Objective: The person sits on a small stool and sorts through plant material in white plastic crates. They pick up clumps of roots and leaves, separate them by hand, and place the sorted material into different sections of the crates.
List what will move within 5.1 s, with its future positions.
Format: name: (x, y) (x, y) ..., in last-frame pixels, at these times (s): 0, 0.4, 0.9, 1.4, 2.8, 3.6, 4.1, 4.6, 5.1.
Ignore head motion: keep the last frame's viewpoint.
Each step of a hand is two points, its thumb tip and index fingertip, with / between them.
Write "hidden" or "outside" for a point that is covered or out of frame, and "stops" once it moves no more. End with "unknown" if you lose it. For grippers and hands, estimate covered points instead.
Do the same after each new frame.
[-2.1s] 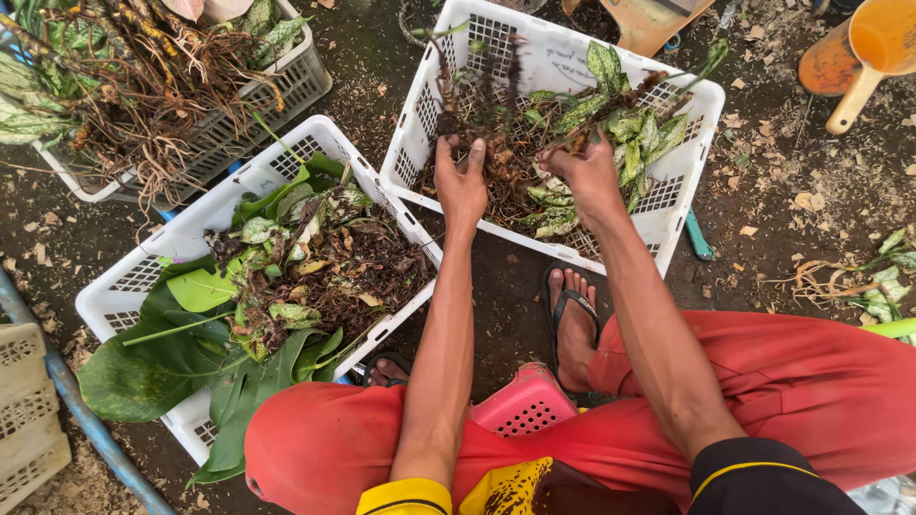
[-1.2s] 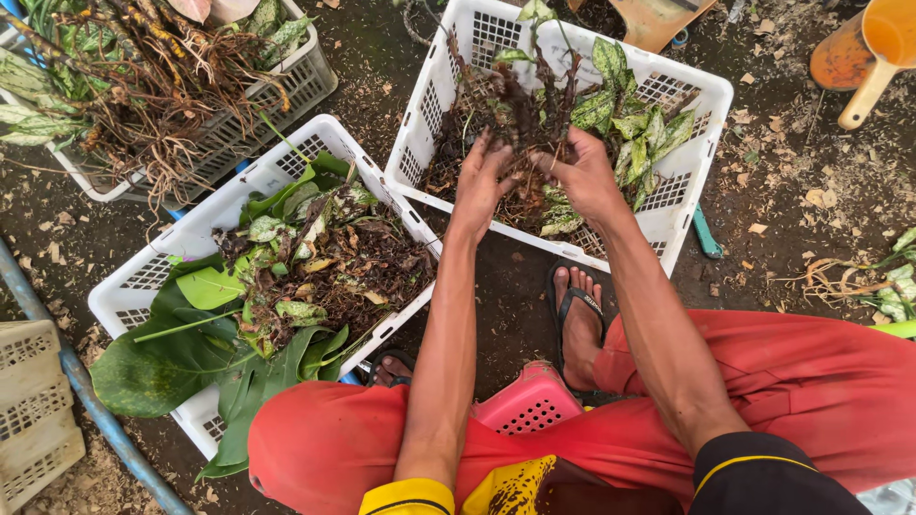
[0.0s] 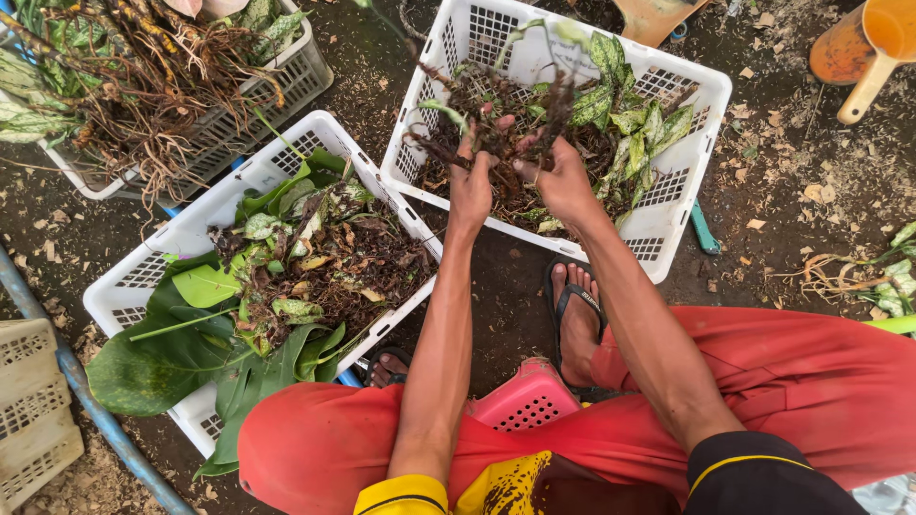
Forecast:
left hand: (483, 150)/(492, 110) (489, 160)/(491, 128) (494, 163)/(505, 132) (501, 163)/(497, 141) (505, 150)/(502, 147) (509, 150)/(505, 149) (506, 147)/(502, 151) (515, 159)/(515, 157) (520, 165)/(500, 172)

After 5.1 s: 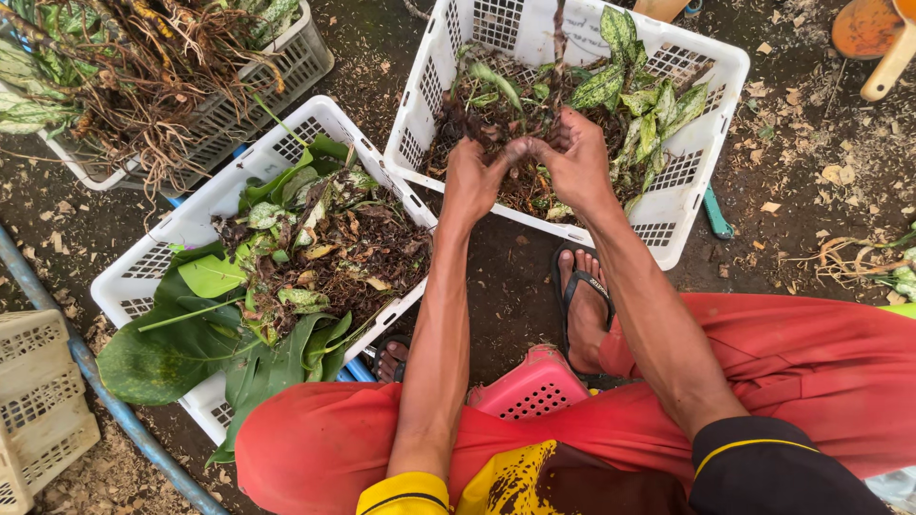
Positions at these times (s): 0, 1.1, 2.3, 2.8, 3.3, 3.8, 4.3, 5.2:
clump of brown roots and stems: (518, 129) (541, 136) (532, 133) (532, 135) (524, 138) (487, 146) (486, 141) hidden
plant cutting with long orange root: hidden hidden hidden hidden hidden hidden (543, 137) (566, 81)
left hand: (525, 149)/(505, 156) (537, 153)/(524, 141) (532, 144)/(535, 130) (536, 140)/(533, 128) (508, 138)/(508, 124) (470, 120)/(478, 117) (469, 131)/(453, 111) (479, 146)/(483, 130)
right hand: (524, 143)/(526, 127) (542, 135)/(550, 131) (548, 126)/(553, 117) (553, 119)/(553, 115) (568, 107)/(557, 106) (547, 119)/(541, 116) (531, 160)/(536, 158) (593, 104)/(592, 81)

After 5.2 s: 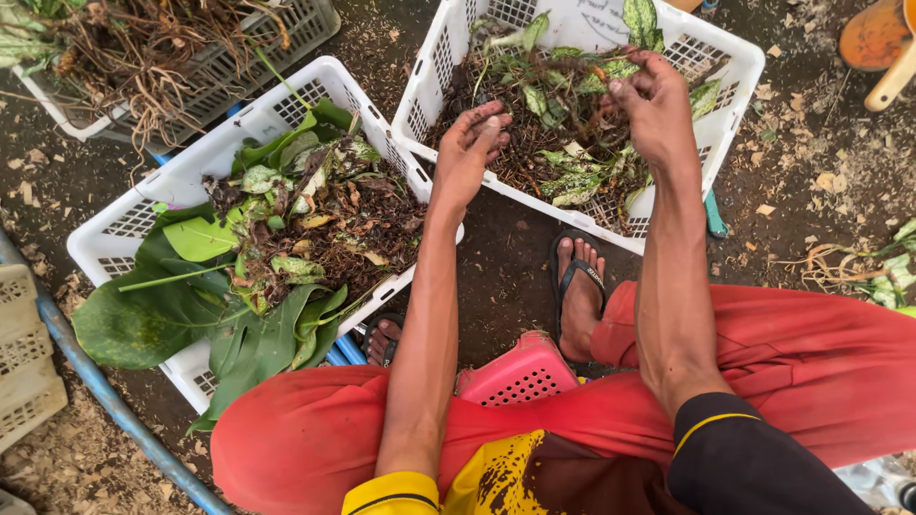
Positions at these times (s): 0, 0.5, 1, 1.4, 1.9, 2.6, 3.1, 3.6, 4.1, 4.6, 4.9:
plant cutting with long orange root: (587, 60) (404, 120) (327, 180) (324, 192) (341, 200) (351, 189) (338, 202) (355, 199) (361, 199) (358, 199) (351, 198)
left hand: (493, 120)/(497, 105) (422, 147)/(411, 128) (351, 218)/(330, 212) (348, 225)/(338, 221) (345, 226)/(347, 211) (357, 233)/(337, 227) (344, 220)/(345, 216) (358, 220)/(357, 208) (362, 218)/(374, 208) (365, 225)/(390, 218) (360, 223)/(385, 217)
right hand: (612, 86)/(613, 62) (446, 154)/(446, 143) (341, 170)/(339, 164) (320, 183)/(323, 185) (329, 197)/(322, 191) (336, 175)/(334, 168) (343, 176)/(341, 175) (352, 164)/(348, 166) (352, 161)/(345, 165) (353, 173)/(347, 173) (347, 184)/(345, 187)

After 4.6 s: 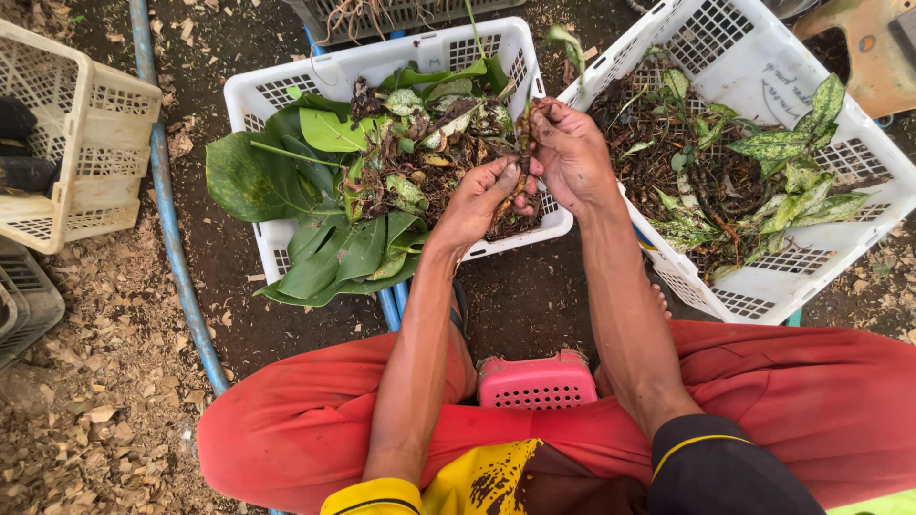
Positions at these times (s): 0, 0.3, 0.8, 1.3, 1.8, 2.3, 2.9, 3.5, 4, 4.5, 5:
plant cutting with long orange root: (525, 140) (521, 136) (527, 137) (523, 133) (518, 130) (508, 130) (506, 129) (503, 124) (502, 120) (497, 118) (515, 115)
left hand: (517, 167)/(538, 172) (514, 163)/(534, 170) (519, 165)/(536, 174) (517, 161)/(534, 170) (526, 160)/(504, 160) (510, 153)/(490, 151) (513, 161)/(499, 150) (521, 155)/(500, 145) (516, 153)/(498, 139) (509, 149)/(492, 135) (515, 152)/(500, 128)
right hand: (538, 114)/(533, 111) (528, 121)/(524, 123) (533, 118)/(535, 121) (522, 129)/(527, 127) (527, 120)/(533, 121) (520, 124)/(523, 128) (518, 124)/(523, 127) (518, 125)/(520, 124) (514, 128)/(516, 128) (509, 137)/(512, 130) (520, 124)/(524, 122)

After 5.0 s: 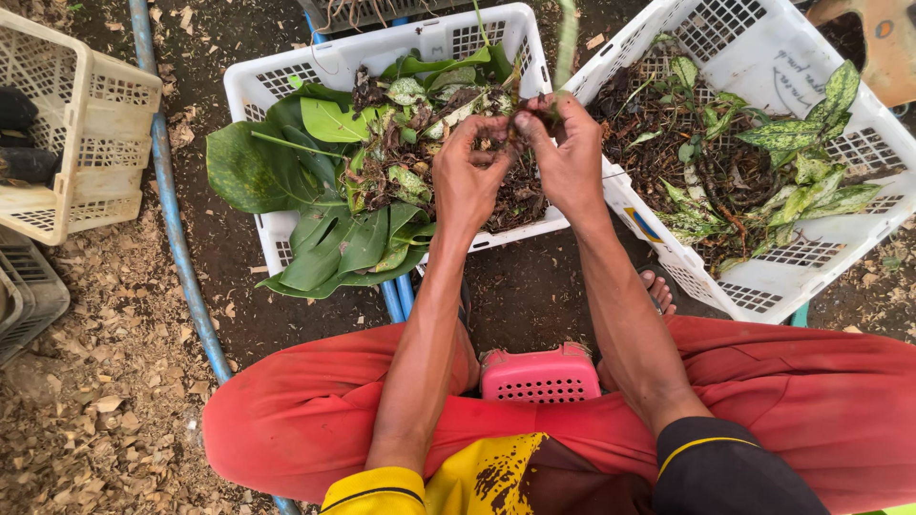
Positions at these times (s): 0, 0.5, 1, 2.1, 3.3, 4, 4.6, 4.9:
plant cutting with long orange root: (518, 109) (513, 104) (472, 115) (467, 123) (488, 121) (482, 118) (470, 113) (465, 110)
left hand: (518, 147)/(503, 122) (507, 142)/(495, 115) (486, 131)/(477, 116) (471, 124)/(472, 126) (474, 122)/(473, 118) (464, 117)/(462, 114) (453, 108)/(457, 111) (442, 104)/(446, 111)
right hand: (524, 118)/(527, 116) (512, 121)/(521, 118) (533, 112)/(539, 108) (482, 154)/(484, 148) (502, 137)/(482, 140) (504, 143)/(488, 139) (490, 148)/(493, 129) (491, 143)/(491, 123)

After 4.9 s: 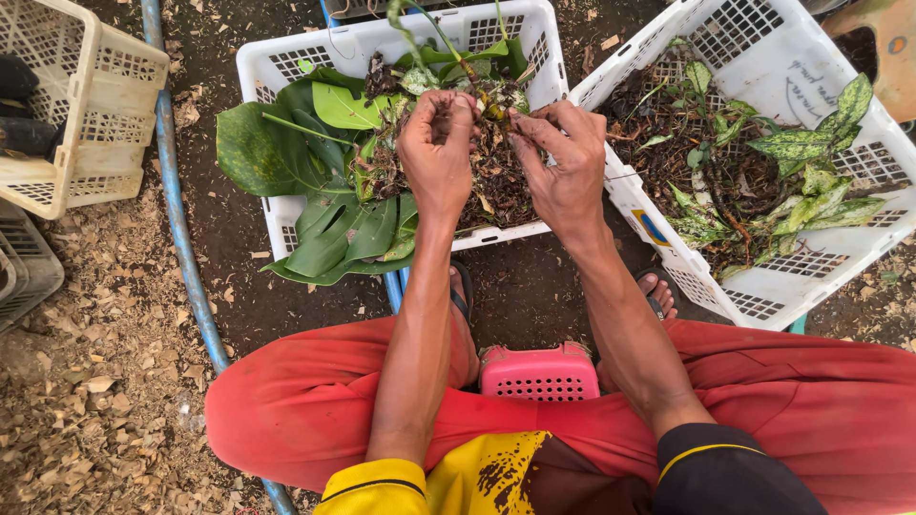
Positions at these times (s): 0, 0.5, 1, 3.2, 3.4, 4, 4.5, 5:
small thin cutting with pale leaf: hidden hidden hidden hidden hidden (733, 179) (702, 123) (568, 106)
left hand: (466, 96)/(468, 103) (484, 107)/(480, 95) (504, 116)/(504, 105) (475, 116)/(476, 111) (477, 103)/(478, 94) (591, 111)/(590, 94) (655, 122)/(652, 92) (556, 103)/(555, 105)
right hand: (512, 138)/(514, 118) (509, 141)/(515, 124) (514, 138)/(519, 136) outside (515, 139)/(528, 104) (733, 193)/(737, 188) (711, 127)/(720, 131) (573, 139)/(583, 142)

